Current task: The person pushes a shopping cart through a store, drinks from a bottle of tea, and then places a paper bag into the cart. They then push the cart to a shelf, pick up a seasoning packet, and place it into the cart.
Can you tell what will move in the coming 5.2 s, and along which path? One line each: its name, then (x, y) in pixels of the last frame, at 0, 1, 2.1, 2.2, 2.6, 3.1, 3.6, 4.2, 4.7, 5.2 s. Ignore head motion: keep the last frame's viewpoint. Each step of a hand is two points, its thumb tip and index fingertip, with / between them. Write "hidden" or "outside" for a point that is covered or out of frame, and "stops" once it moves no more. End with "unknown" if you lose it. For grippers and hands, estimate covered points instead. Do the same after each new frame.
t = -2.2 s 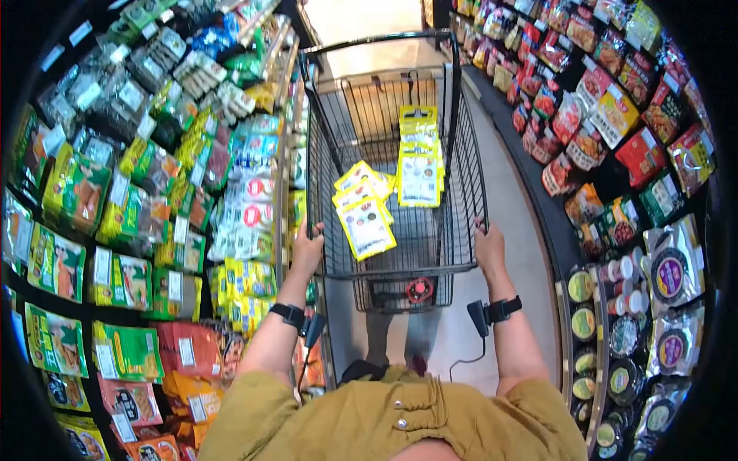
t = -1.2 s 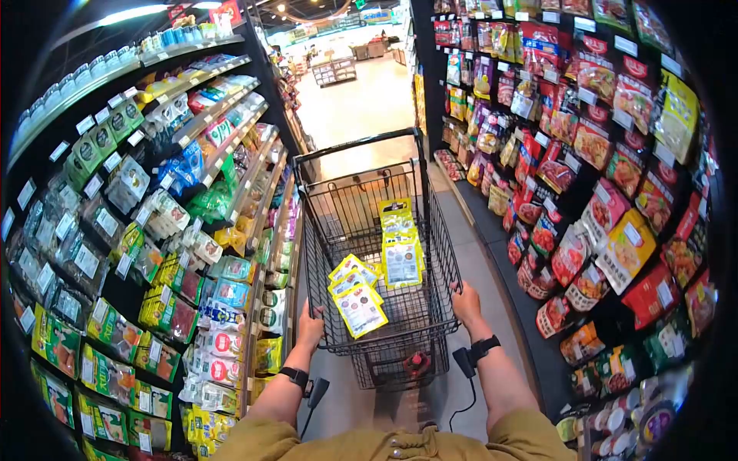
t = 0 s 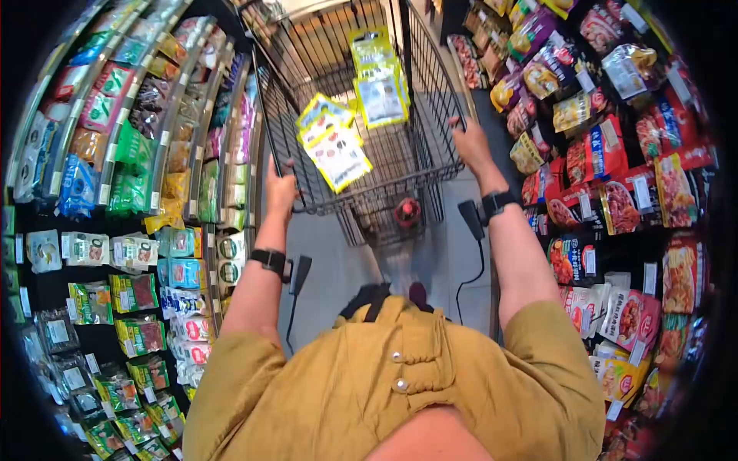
black wire shopping cart: (360, 115) (357, 4) outside outside outside outside outside outside outside outside
left hand: (290, 178)/(275, 150) (310, 34)/(297, 24) outside outside outside outside outside outside outside outside
right hand: (453, 126)/(451, 120) (419, 4)/(415, 3) outside outside outside outside outside outside outside outside

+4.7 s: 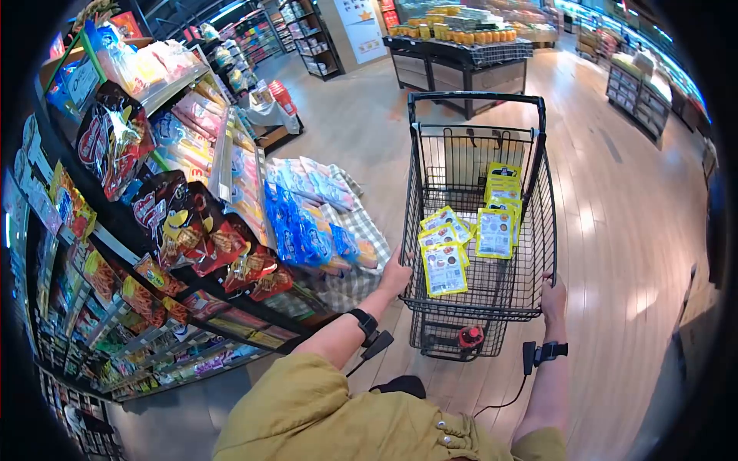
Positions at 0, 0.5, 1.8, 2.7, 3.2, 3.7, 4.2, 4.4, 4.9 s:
black wire shopping cart: (477, 230) (476, 174) (442, 91) (414, 68) (398, 59) (381, 55) (371, 56) (369, 53) (358, 52)
left hand: (408, 270)/(405, 241) (423, 214)/(418, 193) (423, 114)/(414, 107) (403, 85)/(394, 82) (388, 75)/(380, 72) (372, 71)/(365, 69) (359, 66)/(356, 67) (355, 66)/(354, 68) (347, 64)/(344, 63)
right hand: (547, 283)/(543, 277) (544, 208)/(540, 205) (490, 100)/(487, 100) (452, 71)/(449, 70) (432, 61)/(429, 61) (415, 55)/(412, 55) (398, 57)/(397, 58) (392, 51)/(391, 51) (382, 51)/(381, 51)

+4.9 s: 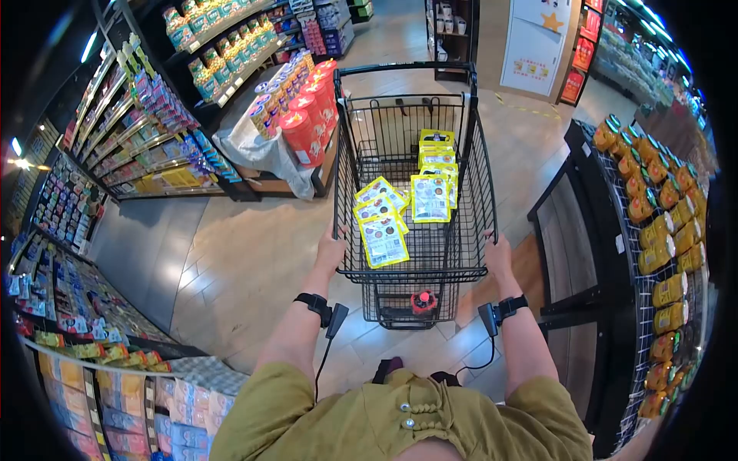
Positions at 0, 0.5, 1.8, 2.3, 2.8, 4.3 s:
black wire shopping cart: (413, 196) (414, 137) (406, 58) (401, 45) (400, 38) (392, 19)
left hand: (341, 242)/(341, 221) (353, 172)/(346, 155) (369, 75)/(366, 68) (372, 56)/(368, 51) (374, 45)/(371, 43) (373, 29)/(369, 26)
right hand: (487, 240)/(485, 234) (477, 173)/(475, 167) (447, 72)/(446, 70) (438, 56)/(436, 56) (430, 44)/(431, 46) (419, 27)/(418, 26)

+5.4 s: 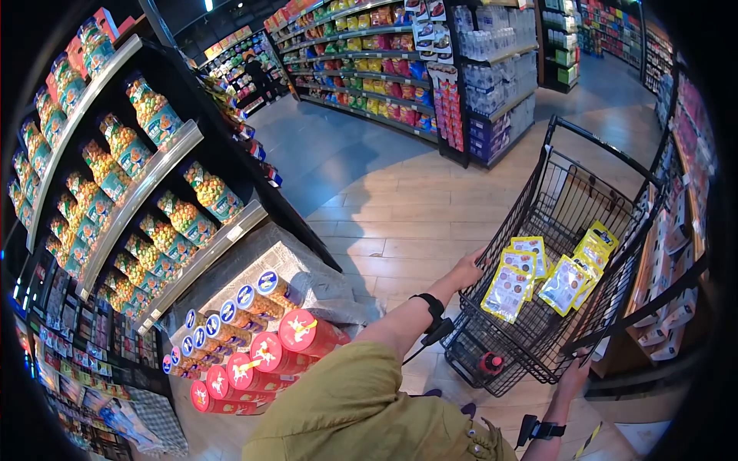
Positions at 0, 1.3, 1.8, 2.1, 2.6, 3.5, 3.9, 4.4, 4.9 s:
black wire shopping cart: (553, 263) (547, 254) (543, 249) (537, 249) (536, 251) (539, 255) (538, 252) (536, 248) (519, 241)
left hand: (477, 273)/(490, 245) (473, 270)/(483, 243) (463, 268)/(472, 238) (458, 269)/(466, 239) (456, 270)/(465, 241) (457, 265)/(460, 250) (458, 269)/(456, 260) (453, 274)/(453, 263) (437, 276)/(434, 265)
right hand: (577, 360)/(579, 350) (579, 345)/(581, 335) (573, 343)/(576, 332) (570, 342)/(573, 329) (567, 346)/(570, 334) (566, 350)/(571, 336) (566, 346)/(570, 333) (568, 340)/(570, 328) (563, 312)/(564, 302)

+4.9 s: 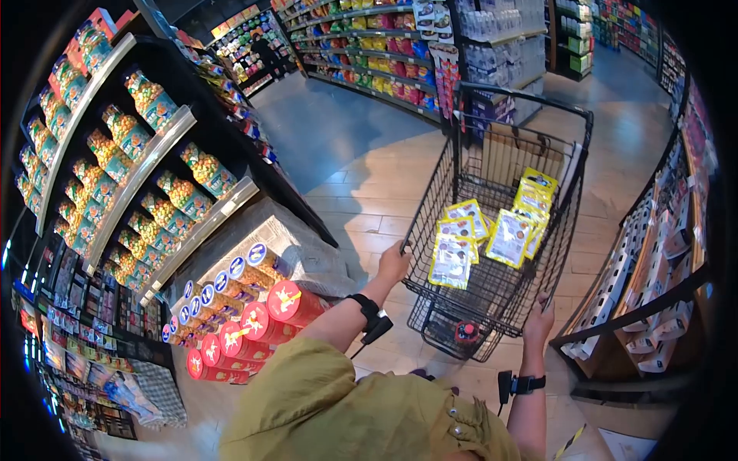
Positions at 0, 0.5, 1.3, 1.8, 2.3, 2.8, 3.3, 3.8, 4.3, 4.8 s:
black wire shopping cart: (496, 226) (459, 202) (401, 148) (373, 128) (357, 109) (346, 98) (331, 93) (317, 90) (303, 87) (294, 88)
left hand: (410, 254)/(408, 243) (385, 241)/(383, 234) (355, 190)/(348, 187) (335, 170)/(329, 168) (323, 147)/(320, 147) (317, 133)/(315, 134) (308, 122)/(306, 122) (297, 117)/(295, 118) (285, 110)/(284, 110) (277, 113)/(276, 113)
right hand: (540, 304)/(541, 294) (519, 255)/(519, 246) (460, 163)/(459, 162) (426, 136)/(424, 133) (400, 116)/(400, 115) (384, 102)/(383, 100) (366, 93)/(364, 92) (346, 86)/(345, 86) (329, 84)/(328, 84) (315, 83)/(315, 83)

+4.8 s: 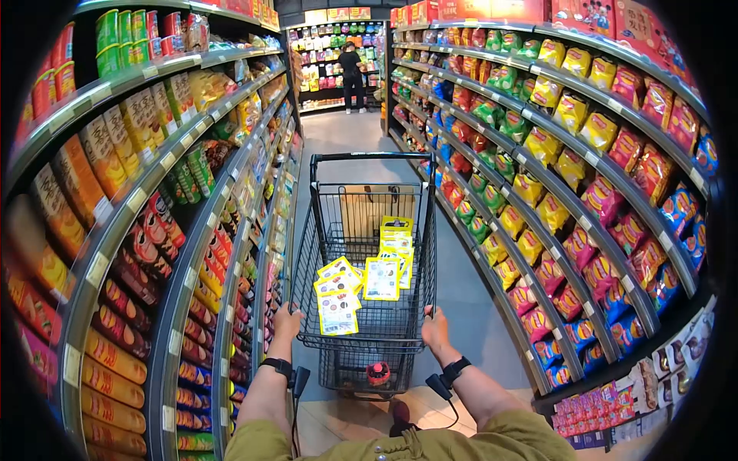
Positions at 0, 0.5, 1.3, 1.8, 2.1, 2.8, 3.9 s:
black wire shopping cart: (364, 274) (360, 221) (354, 170) (358, 153) (355, 146) (349, 128) (335, 112)
left hand: (295, 310)/(292, 307) (299, 254)/(296, 253) (314, 186)/(313, 188) (320, 168)/(319, 167) (324, 158)/(321, 157) (321, 139)/(321, 137) (312, 126)/(313, 124)
right hand: (426, 316)/(425, 309) (407, 258)/(406, 254) (393, 182)/(393, 184) (389, 160)/(388, 159) (385, 151)/(385, 152) (376, 133)/(376, 134) (358, 118)/(357, 118)

